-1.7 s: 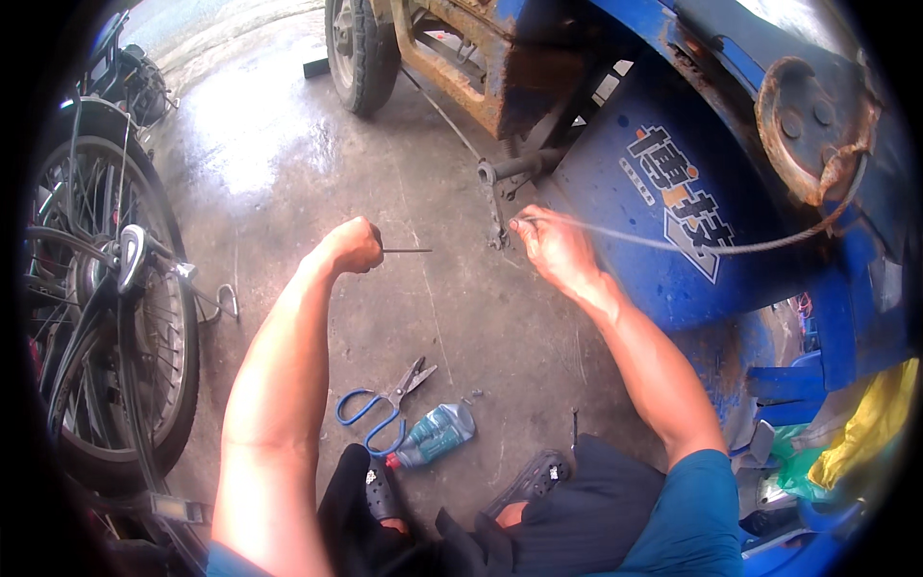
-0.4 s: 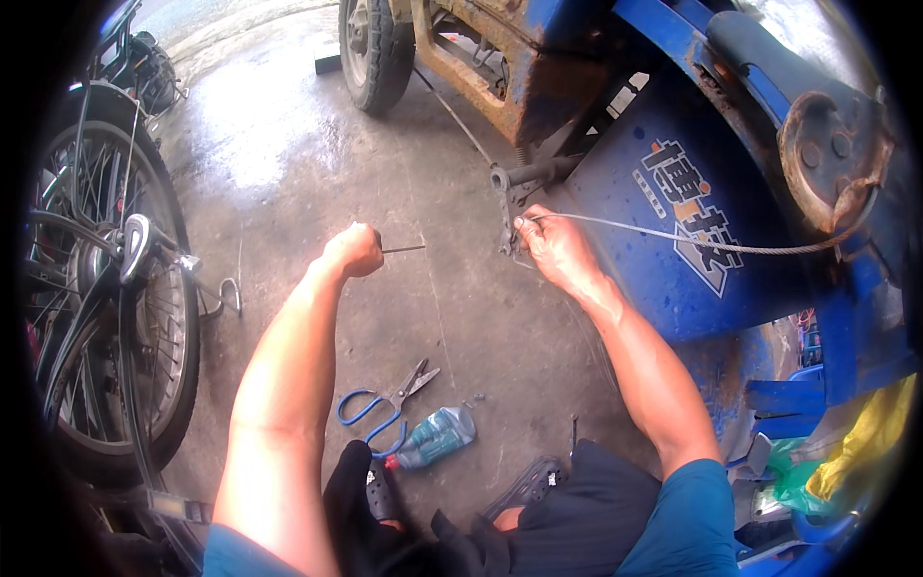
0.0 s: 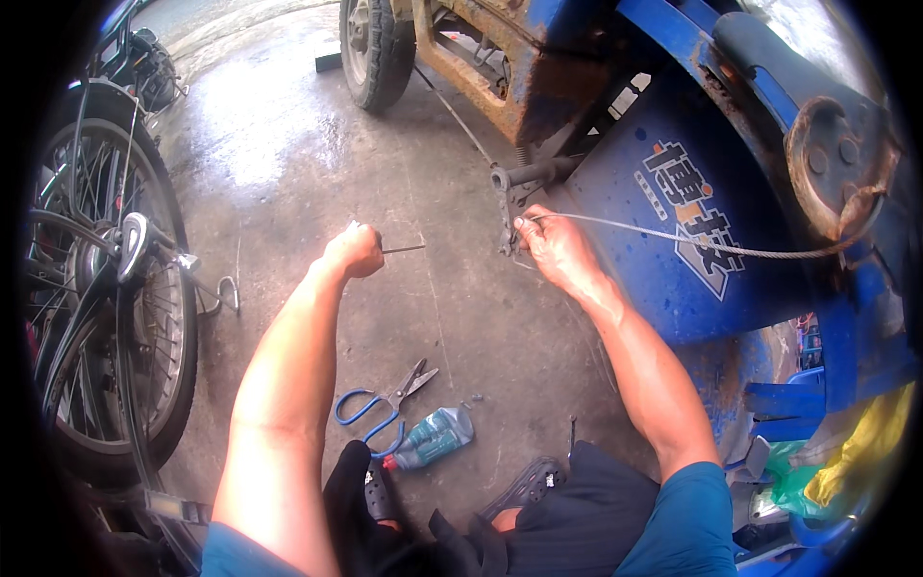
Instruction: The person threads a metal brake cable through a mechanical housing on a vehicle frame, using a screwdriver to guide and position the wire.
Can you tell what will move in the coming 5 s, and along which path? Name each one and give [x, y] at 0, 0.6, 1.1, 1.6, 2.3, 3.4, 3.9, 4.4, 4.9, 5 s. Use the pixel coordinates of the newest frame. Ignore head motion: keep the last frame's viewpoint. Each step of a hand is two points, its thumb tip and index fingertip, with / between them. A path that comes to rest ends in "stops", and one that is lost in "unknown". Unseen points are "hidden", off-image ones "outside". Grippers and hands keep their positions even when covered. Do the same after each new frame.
screwdriver with dark handle: [385, 251] [386, 252] [386, 251] [383, 252] [386, 250] [396, 239] stops
steel brake cable: [649, 232] [648, 234] [646, 242] [640, 254] [640, 257] [643, 242] [657, 246] [659, 251] [659, 244] [656, 240]
left hand: [370, 252]/[372, 256] [373, 252]/[373, 258] [363, 256]/[363, 258] [367, 254]/[369, 256] [370, 250]/[372, 253] [378, 240]/[382, 243] stops
right hand: [520, 220]/[529, 240] [520, 221]/[530, 237] [516, 222]/[527, 232] [515, 223]/[524, 237] [516, 225]/[525, 239] [572, 262]/[556, 254] [591, 229]/[582, 210] [579, 249]/[578, 222] [588, 234]/[585, 213] [586, 230]/[583, 212]

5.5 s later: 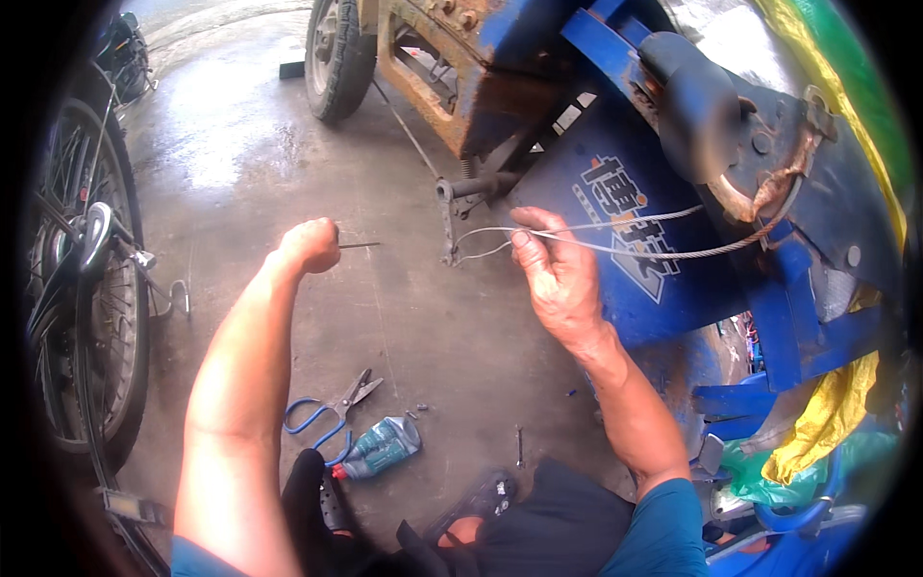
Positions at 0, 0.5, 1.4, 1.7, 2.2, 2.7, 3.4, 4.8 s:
steel brake cable: [598, 248] [612, 279] [593, 260] [593, 254] [581, 254] [580, 254] [581, 257] [576, 269]
right hand: [519, 236]/[522, 217] [547, 274]/[558, 245] [544, 262]/[556, 234] [541, 256]/[554, 237] [507, 253]/[515, 231] [471, 259]/[478, 230] [477, 246]/[477, 228] [476, 256]/[490, 251]

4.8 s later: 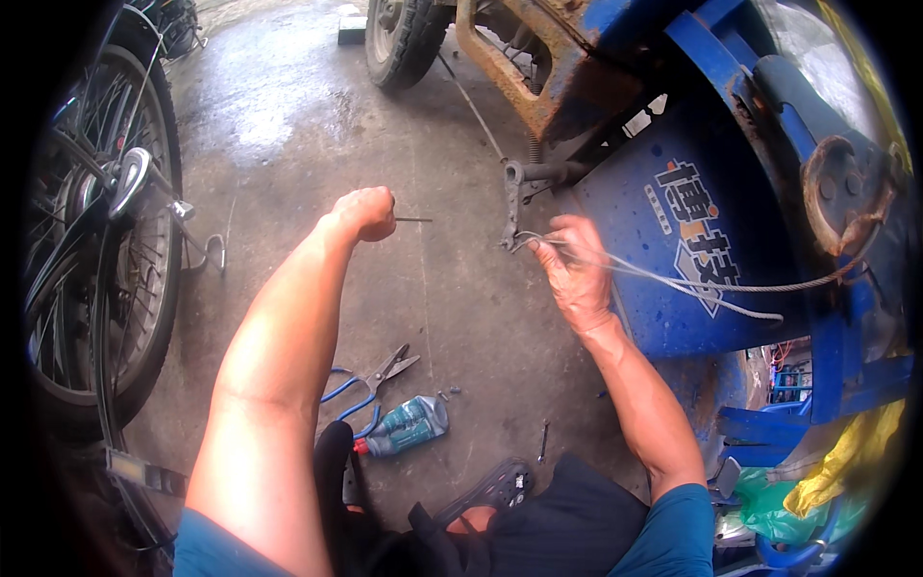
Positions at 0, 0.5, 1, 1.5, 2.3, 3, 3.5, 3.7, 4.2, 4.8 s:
screwdriver with dark handle: [398, 219] [397, 220] [403, 220] [434, 226] [445, 285] [446, 287] [447, 256] [451, 255] [448, 248] [443, 252]
steel brake cable: [635, 270] [634, 277] [632, 273] [638, 232] [615, 211] [614, 211] [613, 210] [615, 210] [618, 209] [609, 214]
left hand: [379, 216]/[380, 220] [378, 217]/[378, 221] [383, 215]/[382, 220] [418, 235]/[423, 228] [439, 299]/[438, 290] [437, 306]/[439, 288] [417, 269]/[426, 257] [421, 268]/[429, 254] [417, 263]/[428, 251] [418, 256]/[429, 249]
right hand: [536, 244]/[550, 240] [535, 244]/[548, 246] [542, 238]/[545, 234] [528, 207]/[525, 221] [548, 189]/[522, 208] stops

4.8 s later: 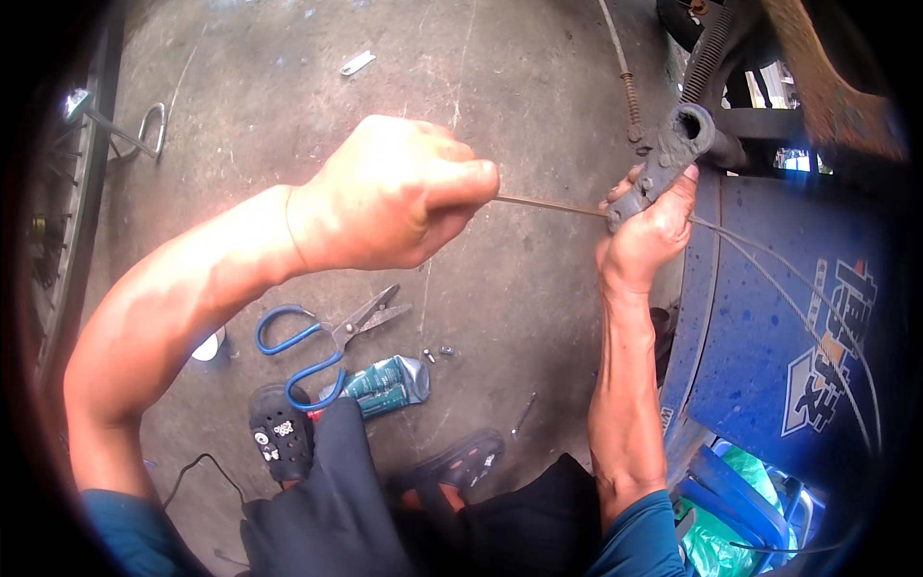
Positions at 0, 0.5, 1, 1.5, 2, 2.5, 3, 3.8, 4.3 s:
screwdriver with dark handle: [506, 199] [477, 216] [455, 254] [479, 246] [488, 247] [490, 230] [502, 200] [496, 208] [383, 238]
steel brake cable: [761, 254] [768, 258] [773, 255] [773, 258] [773, 260] [775, 260] [776, 259] [776, 262] [781, 273]
left hand: [456, 190]/[482, 187] [462, 230]/[447, 226] [466, 308]/[480, 263] [451, 278]/[457, 248] [464, 278]/[470, 249] [460, 258]/[474, 225] [440, 190]/[489, 181] [458, 211]/[481, 196] [400, 293]/[403, 250]
right hand: [700, 166]/[647, 163] [702, 165]/[647, 159] [705, 168]/[651, 162] [702, 171]/[650, 153] [703, 171]/[650, 147] [702, 168]/[647, 166] [702, 169]/[650, 143] [699, 167]/[645, 164] [698, 167]/[636, 165]

